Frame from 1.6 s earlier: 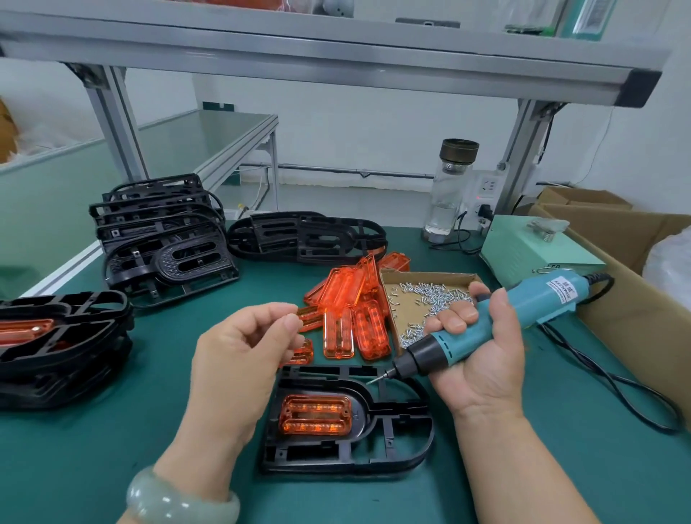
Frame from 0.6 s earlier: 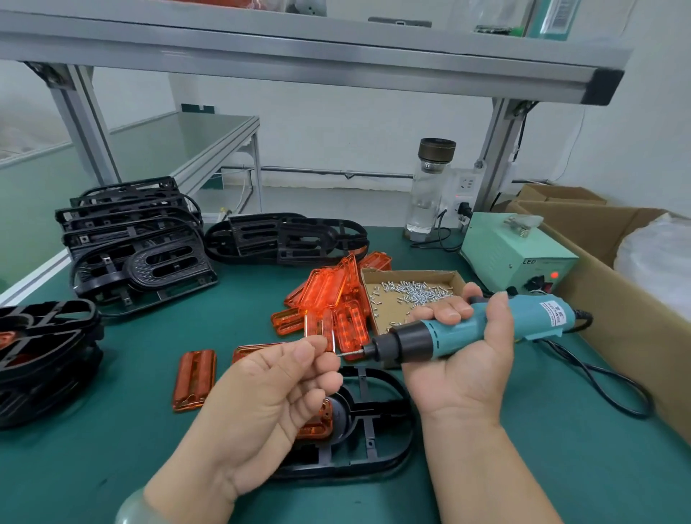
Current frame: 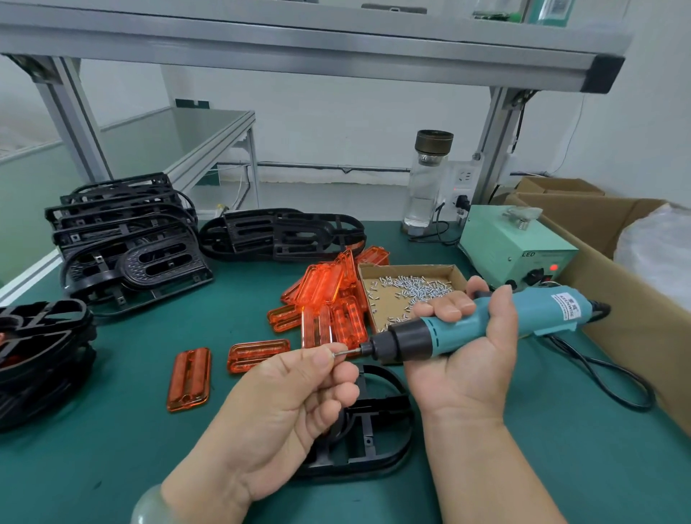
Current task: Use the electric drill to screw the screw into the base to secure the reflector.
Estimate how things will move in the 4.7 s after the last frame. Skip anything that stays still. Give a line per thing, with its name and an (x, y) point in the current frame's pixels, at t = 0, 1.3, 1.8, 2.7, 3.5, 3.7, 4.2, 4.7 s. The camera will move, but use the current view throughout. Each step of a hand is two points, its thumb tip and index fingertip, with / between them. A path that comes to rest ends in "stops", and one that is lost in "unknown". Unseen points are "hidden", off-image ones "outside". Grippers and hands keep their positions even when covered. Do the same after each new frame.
teal electric screwdriver: (486, 323) (488, 325) (487, 305) (444, 271) (398, 255) (384, 251) (386, 260) (392, 263)
small silver screw: (340, 353) (337, 360) (339, 388) (332, 407) (323, 413) hidden hidden hidden
left hand: (333, 356)/(351, 359) (330, 367)/(333, 344) (312, 397)/(327, 386) (321, 406)/(334, 397) (321, 406)/(333, 393) (322, 405)/(334, 391) (322, 402)/(336, 387) (323, 398)/(337, 385)
right hand: (499, 283)/(477, 283) (495, 285)/(473, 282) (462, 272)/(451, 271) (393, 269)/(392, 273) (334, 279)/(338, 275) (326, 287)/(318, 273) (322, 302)/(311, 270) (324, 302)/(326, 288)

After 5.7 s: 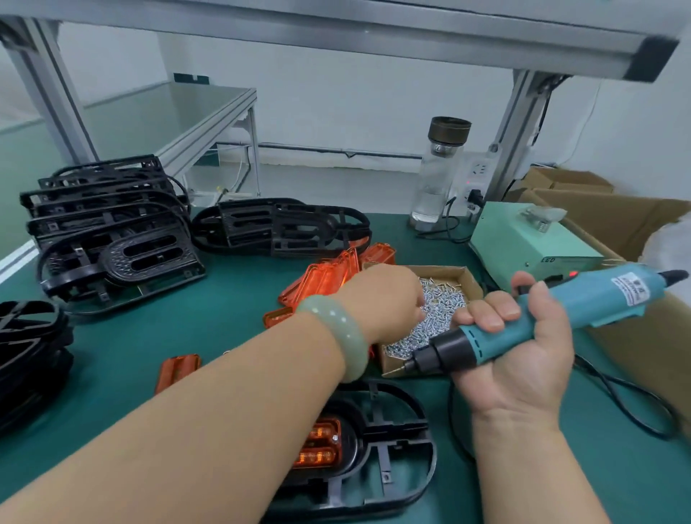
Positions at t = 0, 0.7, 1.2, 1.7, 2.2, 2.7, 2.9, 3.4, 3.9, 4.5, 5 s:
teal electric screwdriver: (534, 319) (527, 322) (506, 323) (488, 324) (468, 345) (473, 349) (469, 349) (478, 346) (478, 343) (481, 340) (483, 335)
black base with orange reflector: (348, 448) (348, 448) (348, 448) (348, 448) (348, 448) (348, 448) (348, 448) (348, 448) (348, 448) (348, 448) (333, 451)
small silver screw: hidden hidden hidden hidden (306, 384) (312, 384) (313, 386) (317, 387) (317, 389) (304, 392) (314, 407)
left hand: (423, 306)/(422, 303) (427, 302)/(440, 302) (319, 321)/(339, 301) (279, 377)/(278, 365) (290, 377)/(306, 372) (299, 392)/(311, 387) (305, 395)/(316, 393) (314, 383)/(323, 393) (310, 388)/(324, 386) (300, 409)/(297, 382) (279, 467)/(279, 422)
right hand: (530, 285)/(519, 281) (519, 284)/(506, 279) (493, 288)/(480, 283) (478, 275)/(475, 284) (471, 298)/(463, 303) (488, 304)/(475, 306) (481, 304)/(466, 305) (476, 306)/(462, 301) (479, 302)/(463, 300) (484, 301)/(464, 298) (466, 299)/(454, 297)

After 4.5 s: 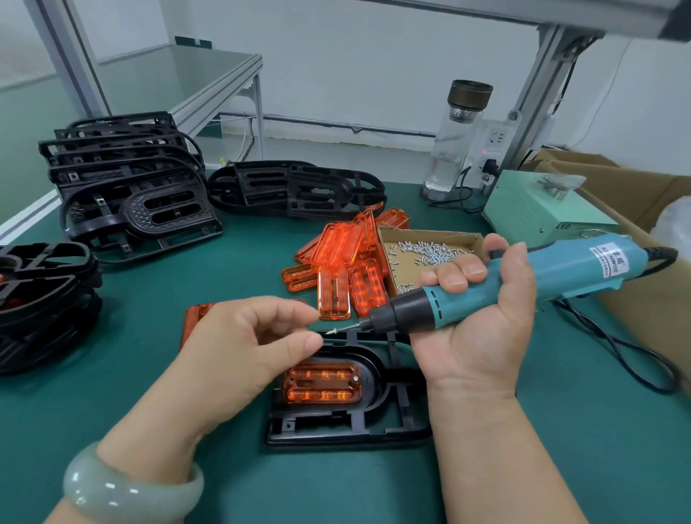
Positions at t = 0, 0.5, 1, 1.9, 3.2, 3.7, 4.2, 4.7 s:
teal electric screwdriver: (505, 284) (507, 279) (478, 266) (446, 248) (356, 212) (349, 214) (351, 215) (378, 226)
small silver screw: (330, 332) (341, 346) (321, 368) (311, 377) hidden hidden hidden (307, 381)
left hand: (327, 345)/(324, 323) (303, 402)/(304, 361) (325, 401)/(323, 362) (325, 396)/(323, 353) (331, 397)/(327, 376) (333, 395)/(332, 372) (331, 396)/(325, 378) (329, 397)/(316, 379)
right hand: (511, 246)/(490, 244) (493, 244)/(480, 244) (437, 241)/(433, 243) (389, 239)/(387, 240) (278, 258)/(284, 238) (274, 271)/(276, 252) (279, 257)/(276, 239) (312, 258)/(302, 236)

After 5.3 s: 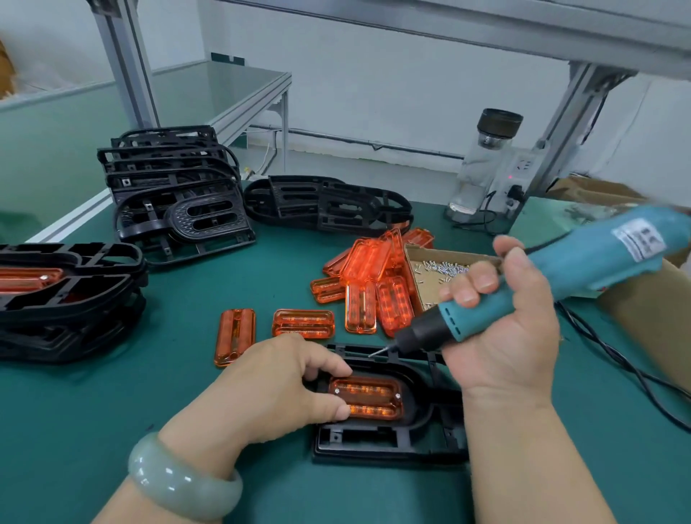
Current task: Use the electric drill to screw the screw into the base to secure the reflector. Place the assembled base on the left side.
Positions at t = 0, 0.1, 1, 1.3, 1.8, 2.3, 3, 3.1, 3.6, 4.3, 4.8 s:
teal electric screwdriver: (540, 283) (545, 297) (553, 309) (567, 307) (537, 307) (518, 305) (510, 305) (509, 305) (507, 305) (500, 304) (498, 301)
black base with orange reflector: (393, 406) (393, 406) (398, 411) (371, 383) (179, 264) (42, 249) (30, 262) (28, 263) (41, 262) stops
left hand: (357, 411)/(359, 378) (356, 408)/(358, 377) (394, 355)/(399, 328) (365, 327)/(370, 307) (180, 219)/(200, 203) (56, 221)/(90, 218) (48, 226)/(93, 216) (48, 223)/(96, 215) (81, 196)/(121, 196) (275, 258)/(283, 255) (219, 253)/(228, 244)
right hand: (499, 252)/(494, 244) (520, 262)/(513, 258) (547, 271)/(536, 266) (559, 259)/(549, 264) (530, 272)/(520, 270) (516, 268)/(499, 265) (502, 271)/(490, 269) (502, 271)/(490, 269) (498, 272)/(485, 268) (491, 272)/(483, 269) (482, 271)/(475, 266)

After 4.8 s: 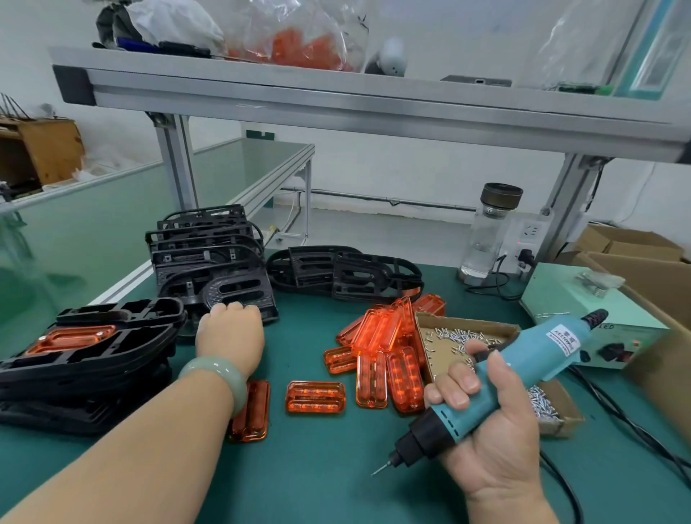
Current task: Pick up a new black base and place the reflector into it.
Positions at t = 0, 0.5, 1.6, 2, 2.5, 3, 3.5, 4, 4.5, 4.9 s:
teal electric screwdriver: (500, 384) (501, 386) (514, 391) (531, 396) (536, 395) (535, 397) (551, 398) (543, 389) (527, 381) (520, 379)
black plastic base: (218, 297) (242, 315) (354, 377) (372, 436) (366, 476) (364, 479) (378, 372) (455, 325) (461, 332) (461, 332)
left hand: (240, 323)/(249, 314) (255, 346)/(265, 339) (307, 376)/(320, 365) (335, 433)/(338, 406) outside/(329, 447) outside/(335, 509) (337, 408)/(345, 382) (441, 337)/(430, 313) (377, 283)/(374, 271) (349, 299)/(351, 277)
right hand: (484, 351)/(475, 348) (483, 352)/(474, 348) (507, 352)/(495, 349) (533, 354)/(518, 349) (539, 353)/(521, 349) (538, 354)/(520, 349) (567, 366)/(537, 350) (565, 364)/(526, 342) (549, 360)/(514, 340) (541, 359)/(506, 338)

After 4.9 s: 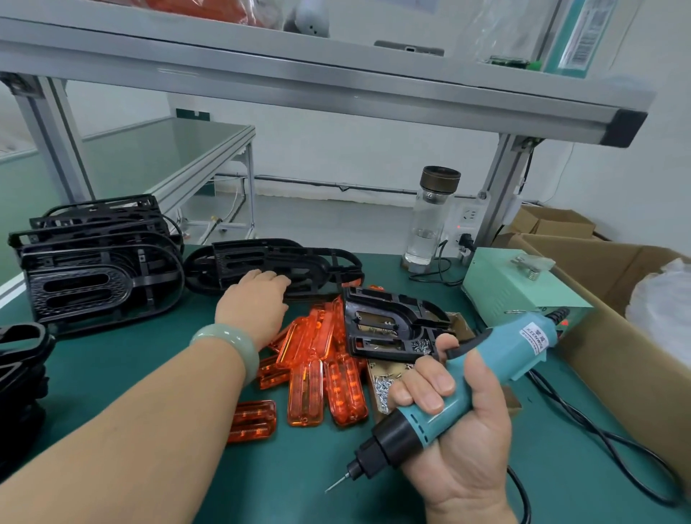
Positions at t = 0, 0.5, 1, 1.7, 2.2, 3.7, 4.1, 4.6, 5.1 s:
teal electric screwdriver: (459, 391) (461, 396) (474, 396) (536, 401) (546, 401) (504, 396) stops
black plastic base: (302, 274) (254, 294) (231, 304) (272, 376) (299, 501) outside stops
orange reflector: (246, 421) (246, 421) (246, 421) (246, 421) (246, 421) (240, 402) (268, 400) (288, 431) (279, 447)
left hand: (284, 299)/(286, 275) (231, 322)/(228, 303) (195, 357)/(189, 333) (211, 471)/(214, 430) outside/(265, 507) (243, 391)/(238, 380) (260, 401)/(267, 389) (274, 436)/(285, 404) (263, 443)/(267, 437)
right hand: (479, 371)/(444, 342) (480, 373)/(444, 343) (473, 356)/(451, 349) (529, 359)/(517, 351) (539, 359)/(526, 353) (493, 357)/(475, 349) stops

